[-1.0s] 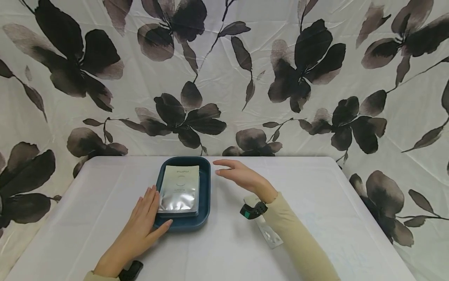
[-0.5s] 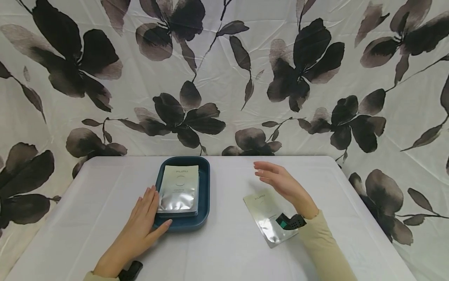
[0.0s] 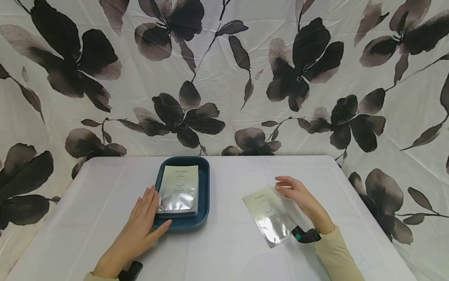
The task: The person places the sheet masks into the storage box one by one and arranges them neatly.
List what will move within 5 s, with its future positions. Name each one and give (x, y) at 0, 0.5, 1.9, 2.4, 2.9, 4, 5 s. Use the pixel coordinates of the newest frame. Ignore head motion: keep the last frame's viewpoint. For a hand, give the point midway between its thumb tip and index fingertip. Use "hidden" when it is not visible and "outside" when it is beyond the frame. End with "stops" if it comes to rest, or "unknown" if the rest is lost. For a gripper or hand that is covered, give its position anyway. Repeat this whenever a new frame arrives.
pale green and silver sheet mask packet: (269, 217) (270, 217) (269, 209) (269, 210) (264, 206) (235, 186) (201, 175)
right hand: (268, 182) (263, 198) (265, 190) (263, 194) (262, 191) (238, 174) (207, 165)

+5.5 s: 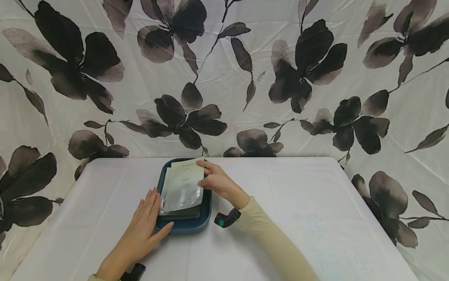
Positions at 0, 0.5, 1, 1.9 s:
right hand: (192, 172) (183, 179) (182, 175) (193, 174)

